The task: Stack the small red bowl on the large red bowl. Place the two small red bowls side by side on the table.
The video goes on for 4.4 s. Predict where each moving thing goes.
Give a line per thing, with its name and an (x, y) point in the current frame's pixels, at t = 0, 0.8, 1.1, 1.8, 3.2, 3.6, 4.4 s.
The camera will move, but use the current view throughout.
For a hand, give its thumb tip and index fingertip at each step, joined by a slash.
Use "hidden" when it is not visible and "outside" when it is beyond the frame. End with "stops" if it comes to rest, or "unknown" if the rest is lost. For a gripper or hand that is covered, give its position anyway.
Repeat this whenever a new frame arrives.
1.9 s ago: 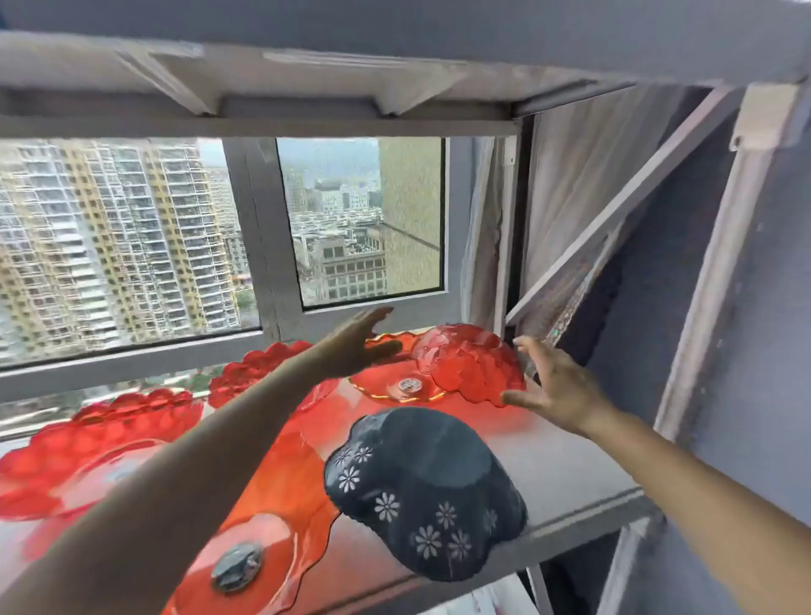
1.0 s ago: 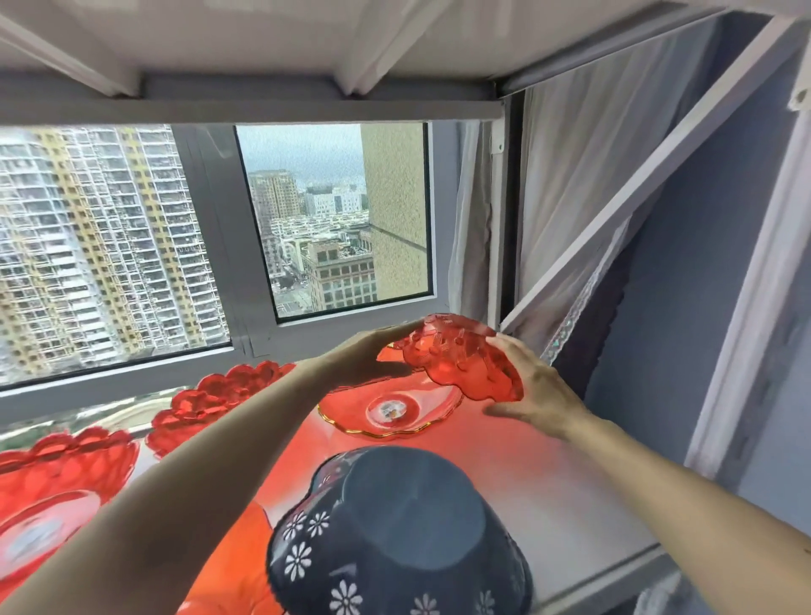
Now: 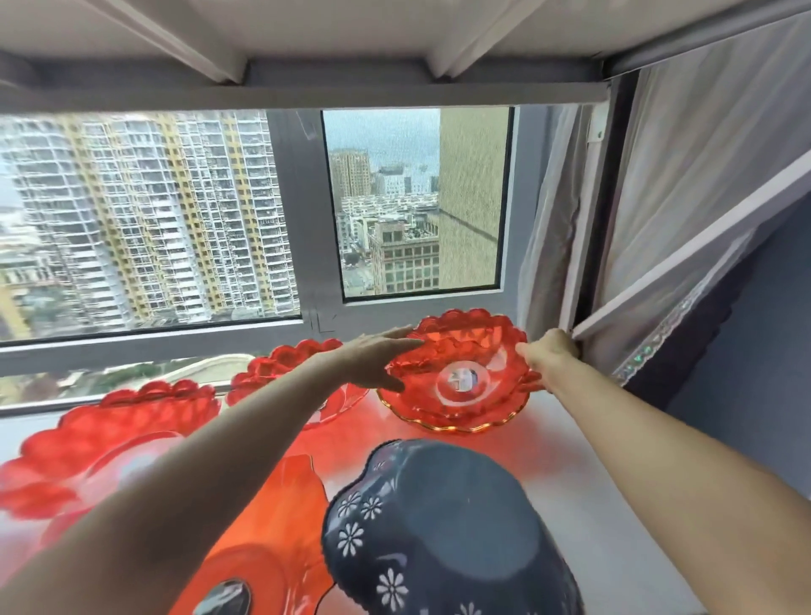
red scalloped bowl: (457, 364) (466, 370) (466, 370) (466, 370) (453, 376) (455, 381) (409, 354)
gold-rimmed red bowl: (455, 394) (455, 394) (455, 394) (455, 394) (438, 391) (440, 395) (397, 369)
red scalloped bowl: (108, 446) (108, 446) (108, 446) (115, 396) (303, 381) (308, 383) (221, 378)
red scalloped bowl: (294, 380) (294, 380) (294, 380) (294, 380) (300, 393) (305, 395) (218, 390)
left hand: (401, 388)/(426, 338) (110, 423)/(133, 368) outside/(42, 415) outside/(46, 375) (247, 382)/(219, 394) (256, 392)/(242, 415) (157, 389)/(155, 394)
right hand: (514, 354)/(523, 354) (257, 367)/(278, 351) (194, 423)/(229, 405) (182, 399)/(214, 387) (474, 389)/(534, 371) (481, 402)/(486, 420) (462, 381)/(460, 377)

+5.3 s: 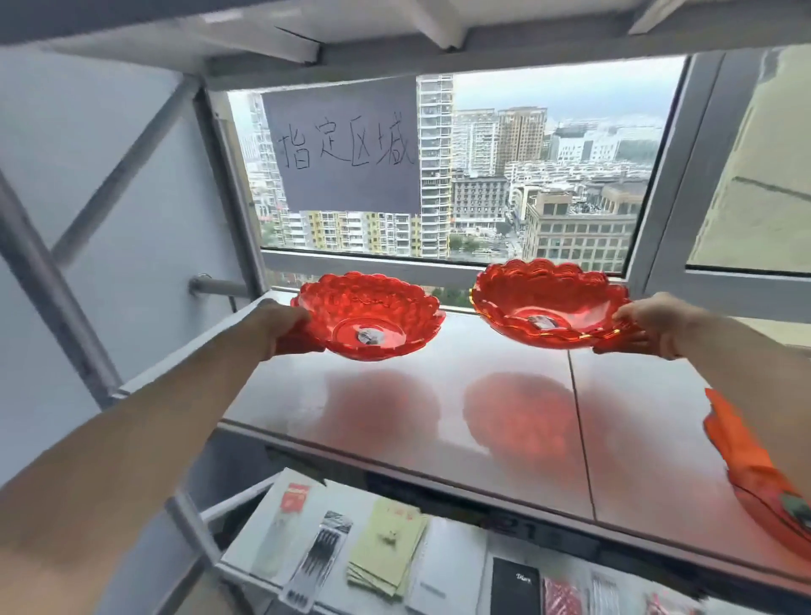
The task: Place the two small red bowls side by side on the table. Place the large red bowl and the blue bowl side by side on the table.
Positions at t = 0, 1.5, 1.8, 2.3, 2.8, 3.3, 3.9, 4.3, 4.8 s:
red scalloped bowl: (549, 302) (402, 314) (407, 312) (410, 311) stops
gold-rimmed red bowl: (547, 314) (402, 324) (406, 324) stops
red scalloped bowl: (367, 314) (286, 300) (290, 300) (292, 298) (301, 297) stops
red scalloped bowl: (367, 325) (278, 306) (285, 307) (289, 306) (300, 305) stops
left hand: (313, 328)/(315, 330) (226, 309)/(234, 307) (236, 311)/(244, 310) (242, 293)/(239, 309) (315, 262)/(309, 251) (558, 337)/(553, 312) outside outside outside
right hand: (620, 329)/(616, 331) (429, 338)/(423, 336) (431, 336)/(425, 338) (425, 314)/(425, 331) (488, 325)/(513, 340) (803, 403)/outside outside outside outside

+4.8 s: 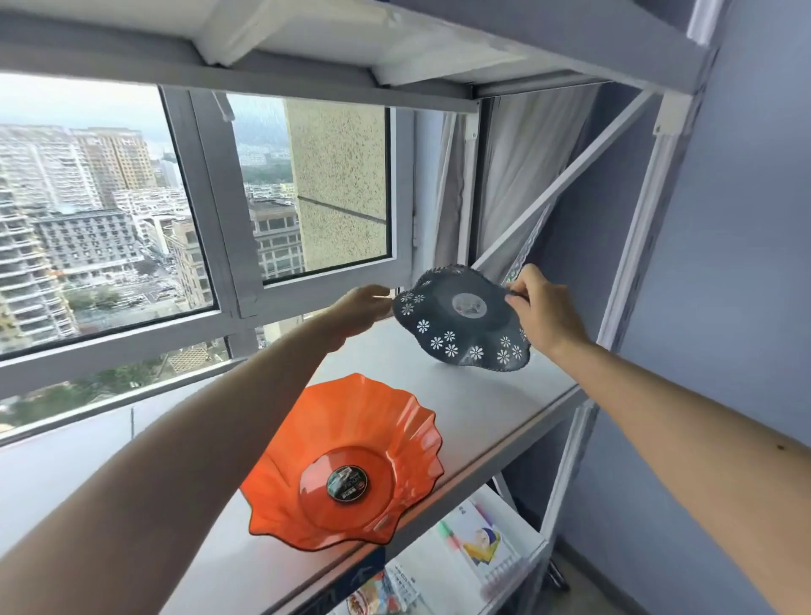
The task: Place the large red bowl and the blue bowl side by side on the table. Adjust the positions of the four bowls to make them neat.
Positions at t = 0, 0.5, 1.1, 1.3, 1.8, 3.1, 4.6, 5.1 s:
large orange-red wavy bowl: (346, 462) (346, 462) (309, 461) (258, 468) outside hidden hidden hidden
dark blue flower-patterned bowl: (463, 318) (444, 306) (396, 347) (368, 356) (203, 415) outside outside outside
left hand: (396, 303)/(389, 297) (310, 396)/(298, 398) (227, 446)/(235, 446) (153, 474)/(162, 477) outside unknown
right hand: (509, 297)/(518, 298) (504, 281)/(510, 280) (452, 323)/(452, 328) (430, 331)/(427, 332) (300, 384)/(303, 382) outside outside outside

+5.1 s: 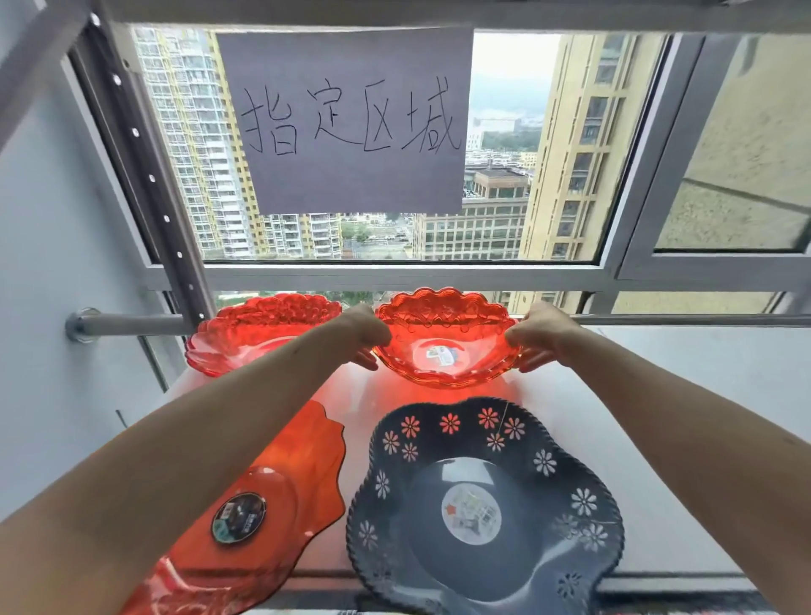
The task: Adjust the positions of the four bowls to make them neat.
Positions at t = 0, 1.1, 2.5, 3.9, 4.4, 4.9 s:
red scalloped bowl: (264, 331) (264, 331) (286, 330) (274, 330) stops
red scalloped bowl: (261, 342) (261, 342) (286, 341) (274, 342) stops
large orange-red wavy bowl: (241, 507) (241, 507) (241, 507) (232, 485) (208, 490) (210, 476)
left hand: (384, 344)/(379, 331) (371, 323)/(365, 325) (202, 343)/(208, 347) (135, 500)/(132, 501) (123, 489)/(126, 484) (130, 477)/(133, 466)
right hand: (510, 343)/(509, 344) (496, 303)/(507, 312) (325, 340)/(330, 350) (342, 456)/(383, 455) (312, 458)/(338, 470) (313, 439)/(342, 447)

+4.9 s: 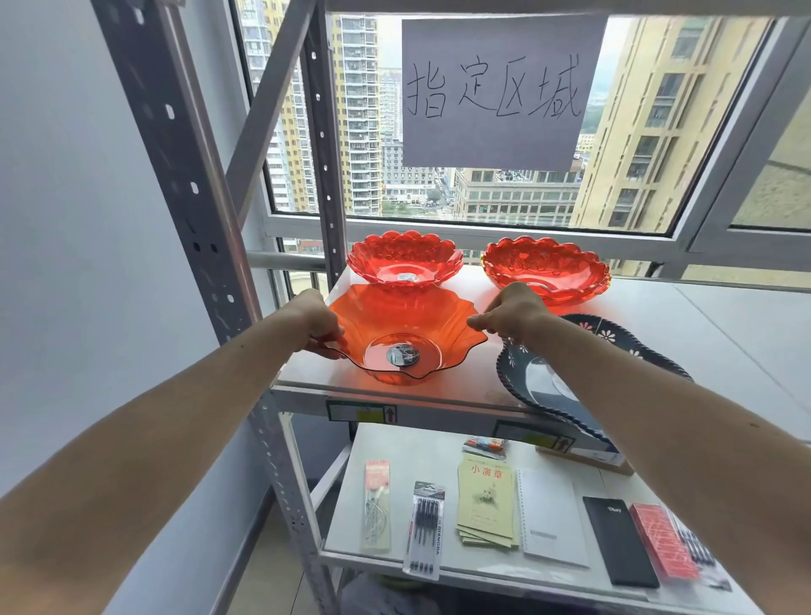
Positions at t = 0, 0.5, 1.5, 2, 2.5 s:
dark blue flower-patterned bowl: (573, 380) (573, 380) (578, 370) (579, 360) (576, 359)
left hand: (342, 334)/(339, 330) (393, 297)/(367, 291) (503, 364)/(496, 356) (497, 332)/(499, 323) (495, 332)/(497, 317)
right hand: (464, 323)/(483, 331) (541, 316)/(556, 322) (669, 379)/(679, 381) (669, 377)/(681, 376) (660, 364)/(678, 373)

